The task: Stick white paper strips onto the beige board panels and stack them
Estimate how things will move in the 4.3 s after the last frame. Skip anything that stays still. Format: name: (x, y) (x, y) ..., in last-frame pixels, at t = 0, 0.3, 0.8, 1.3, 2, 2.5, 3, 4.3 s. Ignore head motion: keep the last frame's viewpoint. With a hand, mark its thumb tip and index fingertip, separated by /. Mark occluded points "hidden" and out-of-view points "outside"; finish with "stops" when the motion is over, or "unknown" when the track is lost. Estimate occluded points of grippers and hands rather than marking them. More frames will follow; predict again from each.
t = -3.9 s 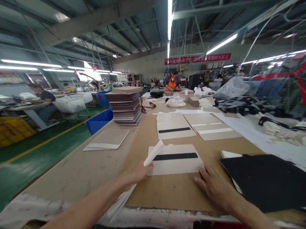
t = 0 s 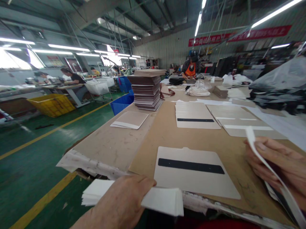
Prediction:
bundle of white paper strips: (136, 196) (149, 168) (149, 168) (150, 168) (145, 165) (143, 166) (143, 166) (148, 160)
white paper strip: (274, 173) (215, 159) (184, 154) (177, 154) (187, 152) stops
left hand: (146, 194)/(154, 196) (157, 167)/(163, 163) (158, 170)/(164, 161) (158, 170)/(163, 162) (154, 170)/(164, 159) (152, 169)/(163, 159) (151, 170)/(163, 159) (163, 162)/(169, 153)
right hand: (248, 145)/(248, 148) (187, 141)/(187, 145) (167, 149)/(166, 150) (167, 149)/(165, 152) (213, 154)/(213, 156) (212, 153)/(215, 153) (212, 153)/(215, 153) (227, 167)/(209, 157)

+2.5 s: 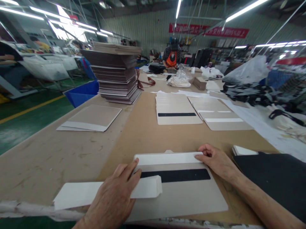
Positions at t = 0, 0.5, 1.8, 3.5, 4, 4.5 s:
bundle of white paper strips: (109, 192) (108, 192) (116, 183) (113, 182) (152, 183) (192, 183)
beige board panel with black stripe: (176, 183) (176, 183) (176, 183) (177, 181) (255, 181) (269, 180)
white paper strip: (169, 158) (168, 158) (171, 162) (177, 164) (265, 157) (260, 158)
left hand: (124, 194)/(140, 172) (123, 195)/(140, 172) (139, 180)/(147, 165) (136, 179)/(142, 166) unknown
right hand: (197, 155)/(199, 154) (197, 155)/(200, 155) (213, 171)/(194, 160) (206, 158)/(205, 152) (285, 152)/(273, 138) (297, 157)/(295, 154)

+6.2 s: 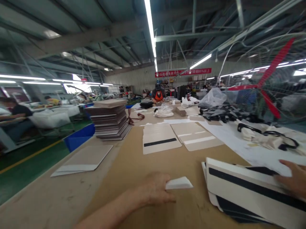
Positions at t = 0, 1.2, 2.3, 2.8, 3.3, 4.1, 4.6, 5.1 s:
bundle of white paper strips: (177, 184) outside (145, 222) (148, 217) (151, 212) (141, 228) outside (101, 218)
beige board panel with black stripe: (256, 193) (248, 190) stops
beige board panel with black stripe: (160, 141) (152, 200) (139, 206) stops
white paper strip: hidden hidden hidden hidden hidden outside (188, 191) (148, 185)
left hand: (173, 196)/(169, 190) outside/(115, 223) (155, 222)/outside unknown
right hand: (267, 169)/(270, 161) outside/(185, 225) (151, 224)/(153, 228) unknown

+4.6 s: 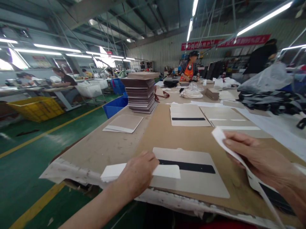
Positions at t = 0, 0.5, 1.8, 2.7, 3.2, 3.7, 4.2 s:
bundle of white paper strips: (140, 172) (144, 166) (145, 168) (138, 164) (137, 164) (138, 163) (143, 160)
beige board panel with black stripe: (187, 172) (187, 172) (187, 172) (187, 172) (187, 172) (187, 172) (177, 169)
white paper strip: (246, 169) (184, 154) (181, 153) (179, 154) (179, 153) (177, 153) (177, 152)
left hand: (149, 170)/(155, 171) (153, 168)/(158, 162) (152, 169)/(155, 166) (149, 166)/(156, 164) (149, 166)/(156, 162) (150, 165)/(158, 155) (158, 159)/(165, 152)
right hand: (224, 142)/(218, 138) (166, 147)/(166, 148) (160, 150)/(161, 152) (204, 155)/(207, 156) (204, 153)/(207, 153) (206, 154)/(204, 157) (201, 161)/(188, 153)

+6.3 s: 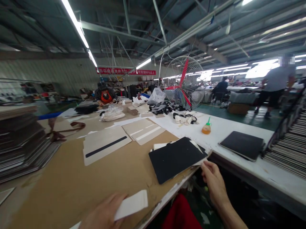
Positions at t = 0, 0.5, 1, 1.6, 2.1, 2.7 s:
bundle of white paper strips: (122, 209) (147, 184) (163, 168) (150, 175) (149, 172) (159, 156)
beige board panel with black stripe: (201, 162) (197, 159) (200, 164) (209, 173) (214, 160) hidden
beige board panel with black stripe: (176, 159) (176, 156) (175, 153) (186, 156) (190, 158) (180, 150)
right hand: (202, 162)/(203, 161) (204, 152)/(202, 152) (206, 154)/(206, 154) (216, 159)/(219, 158) (213, 163)/(215, 163) (198, 145)/(198, 143)

